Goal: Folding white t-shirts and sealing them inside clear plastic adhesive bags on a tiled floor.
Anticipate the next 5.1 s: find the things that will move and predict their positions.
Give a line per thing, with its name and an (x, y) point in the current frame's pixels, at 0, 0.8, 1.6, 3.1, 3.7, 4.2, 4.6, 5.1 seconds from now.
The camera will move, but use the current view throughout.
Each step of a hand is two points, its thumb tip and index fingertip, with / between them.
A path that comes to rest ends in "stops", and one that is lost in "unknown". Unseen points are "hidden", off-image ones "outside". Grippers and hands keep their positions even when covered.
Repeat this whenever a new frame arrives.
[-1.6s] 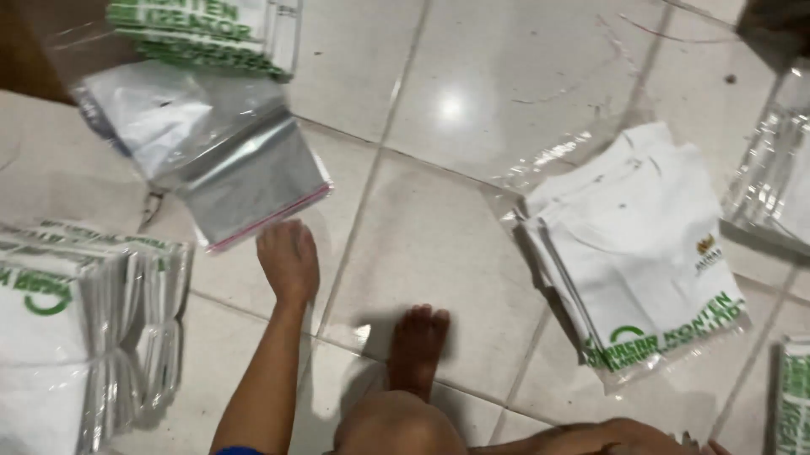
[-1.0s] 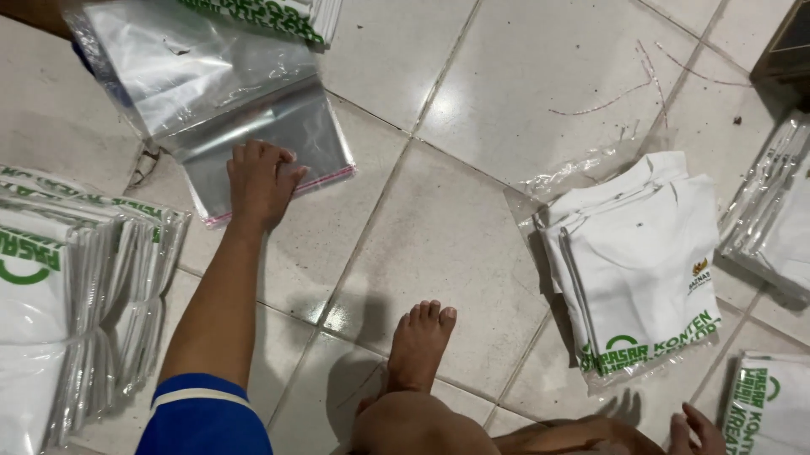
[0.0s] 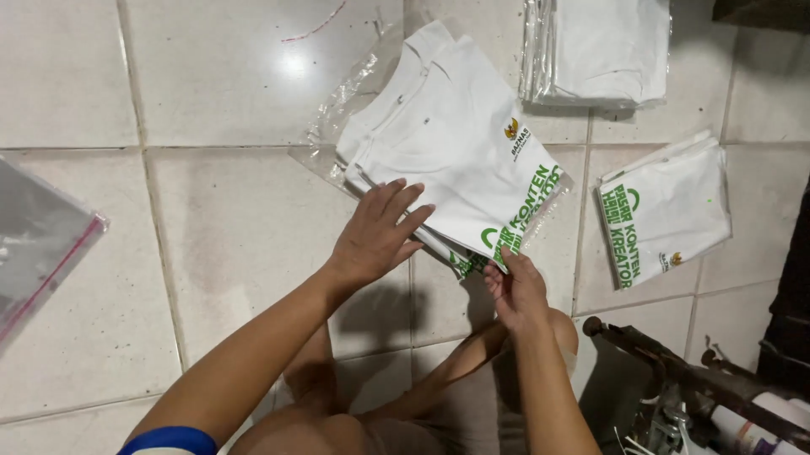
white t-shirt with green print: (466, 158) (467, 233) (475, 199) (460, 283) (444, 275) (447, 294) (431, 298) (411, 306)
clear plastic adhesive bag: hidden hidden hidden outside (68, 273) (214, 215) (188, 170) (188, 162)
left hand: (419, 239)/(428, 208) (428, 195)/(428, 186) (242, 247)/(234, 235) (44, 253)/(13, 219) (178, 238)/(171, 216) (245, 233)/(203, 196) (252, 246)/(234, 224) (243, 267)/(231, 270)
right hand: (505, 249)/(511, 256) (543, 268)/(536, 258) (477, 179)/(480, 173) (453, 285)/(457, 276) (432, 276)/(434, 258) (444, 288)/(444, 273) (429, 296)/(427, 279) (410, 305)/(406, 287)

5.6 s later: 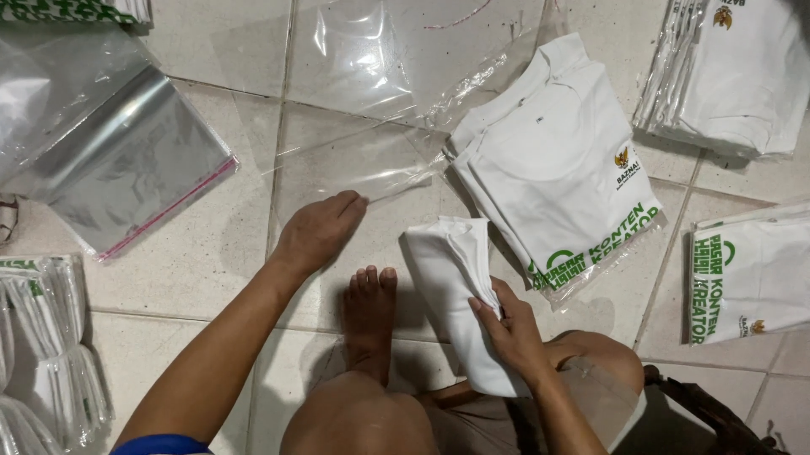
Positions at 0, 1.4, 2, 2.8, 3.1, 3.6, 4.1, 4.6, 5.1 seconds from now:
white t-shirt with green print: (463, 303) (385, 281) (373, 264) (365, 228) (363, 220) (389, 180) (395, 174) (372, 172) (354, 154)
clear plastic adhesive bag: (332, 107) (330, 167) (331, 152) (318, 199) (313, 185) (328, 171) (338, 159) (330, 161) (327, 128)
left hand: (357, 205)/(355, 217) (390, 294)/(406, 262) (364, 250)/(342, 244) (362, 286)/(350, 293) (335, 258)/(331, 255) (316, 250)/(318, 249) (392, 253)/(396, 251) (372, 272)/(370, 271) (357, 249)/(359, 264)
right hand: (475, 300)/(471, 283) (391, 259)/(386, 238) (377, 257)/(374, 237) (406, 256)/(406, 241) (407, 260)/(420, 241) (450, 227)/(443, 226) (437, 226)/(454, 229) (363, 284)/(348, 233) (336, 192)/(332, 148)

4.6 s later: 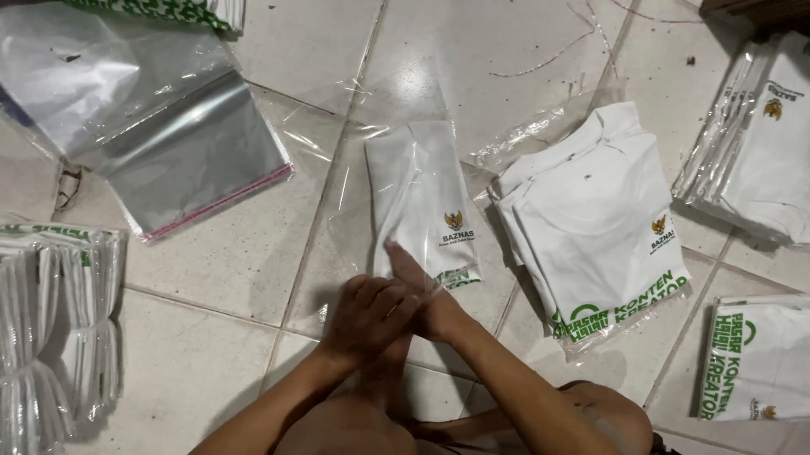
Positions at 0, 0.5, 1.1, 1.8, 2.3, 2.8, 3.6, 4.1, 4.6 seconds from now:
white t-shirt with green print: (424, 206) (413, 188) (399, 179) (400, 197) (396, 198) (387, 202) (384, 200) (377, 166) (377, 179)
clear plastic adhesive bag: (386, 190) (393, 160) (372, 155) (378, 164) (379, 169) (379, 172) (378, 171) (373, 141) (377, 176)
left hand: (413, 304)/(411, 302) (405, 281)/(403, 294) (412, 270)/(415, 276) (338, 187)/(332, 195) (370, 280)/(364, 288) (345, 262)/(334, 277) (319, 258)/(328, 265) (304, 231)/(313, 240) (290, 227)/(296, 240)
right hand: (393, 310)/(387, 258) (386, 219)/(392, 178) (334, 188)/(322, 158) (461, 230)/(467, 213) (457, 205)/(475, 204) (459, 236)/(466, 239) (465, 234)/(460, 246) (463, 216)/(464, 234) (509, 212)/(504, 225)

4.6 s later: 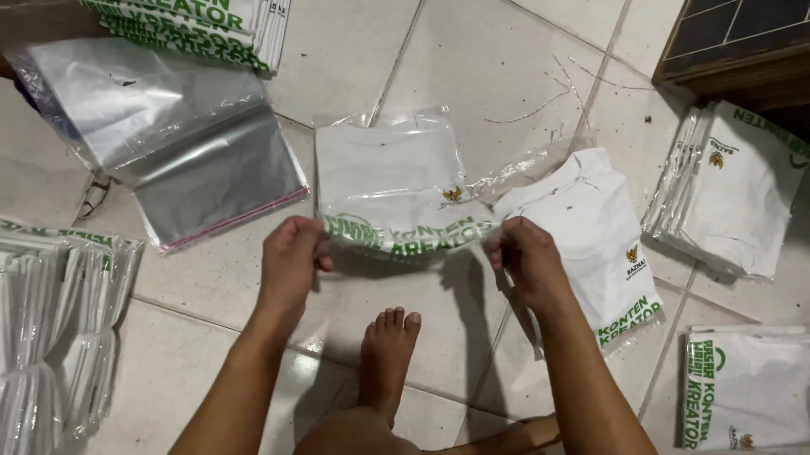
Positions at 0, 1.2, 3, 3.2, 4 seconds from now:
white t-shirt with green print: (395, 190) (390, 246) (387, 227) stops
clear plastic adhesive bag: (395, 187) (390, 235) (388, 215) (387, 221) (388, 222)
thin pink adhesive liner strip: hidden (385, 143) hidden (653, 42) (554, 116)
left hand: (317, 227)/(321, 239) (323, 176)/(314, 185) (320, 144)/(325, 144) stops
right hand: (506, 225)/(502, 236) (441, 204)/(456, 212) (658, 66)/(651, 66) (672, 78)/(676, 75) (445, 151)/(450, 151)

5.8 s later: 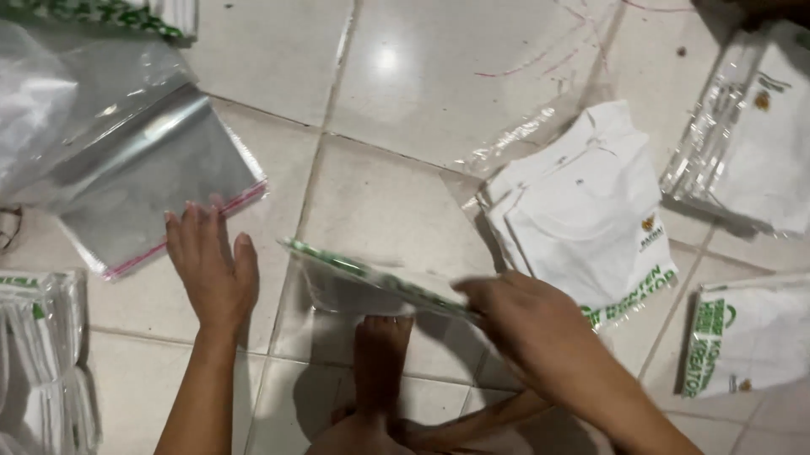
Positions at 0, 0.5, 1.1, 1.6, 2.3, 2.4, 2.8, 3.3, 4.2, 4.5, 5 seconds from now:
white t-shirt with green print: (386, 281) outside (727, 332) stops
white t-shirt with green print: (586, 234) (586, 234) (592, 233) (624, 238) (588, 271) (596, 269) (603, 270) (613, 327) (612, 353) (610, 356) (601, 349)
clear plastic adhesive bag: (386, 281) outside (727, 332) stops
clear plastic adhesive bag: hidden hidden hidden hidden hidden hidden hidden (146, 188) (126, 189) (133, 179) (133, 202)
left hand: (238, 238)/(213, 206) (448, 268)/(453, 242) (524, 290)/(543, 272) (544, 231)/(562, 227) (607, 214)/(596, 205) (615, 211)/(602, 199) (615, 211)/(612, 192) (288, 261)/(285, 250) (196, 217)/(187, 213) (166, 202)/(165, 207) (252, 224)/(197, 176)
right hand: (471, 315)/(458, 291) outside (582, 321)/(579, 325) (676, 347)/(675, 339) (636, 321)/(636, 324) (637, 318)/(645, 311) (610, 256)/(621, 247) (633, 321)/(635, 313) (637, 351)/(638, 343) (635, 357)/(638, 346) (626, 349)/(627, 335)

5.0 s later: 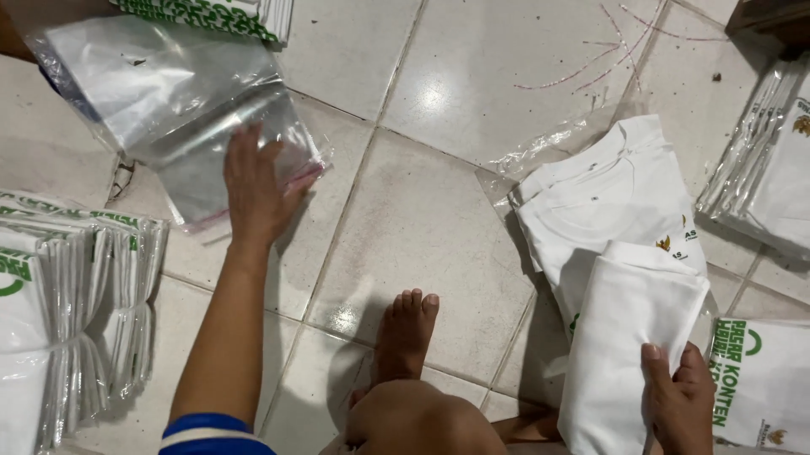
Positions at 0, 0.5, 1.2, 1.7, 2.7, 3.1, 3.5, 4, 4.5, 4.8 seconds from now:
white t-shirt with green print: (626, 348) (619, 352) (617, 354) (578, 351) (482, 332) (458, 324) (440, 317) (420, 304) (420, 258) (417, 221)
clear plastic adhesive bag: (230, 149) (239, 153) (411, 201) (399, 163) (414, 143) (435, 154) (434, 176) (412, 177) (413, 198) (405, 196)
left hand: (313, 188)/(278, 140) (288, 185)/(288, 200) (430, 243)/(415, 198) (400, 292)/(396, 261) (396, 246)/(406, 229) (406, 249)/(425, 231) (404, 294)/(437, 277) (390, 248)/(371, 236) (399, 288)/(390, 267) (400, 283)/(394, 268)
right hand: (652, 346)/(654, 335) (639, 350)/(640, 340) (641, 351)/(641, 348) (597, 346)/(596, 335) (493, 330)/(490, 318) (481, 305)/(478, 286) (449, 288)/(445, 267) (448, 286)/(447, 273) (439, 288)/(460, 276) (453, 282)/(451, 281)

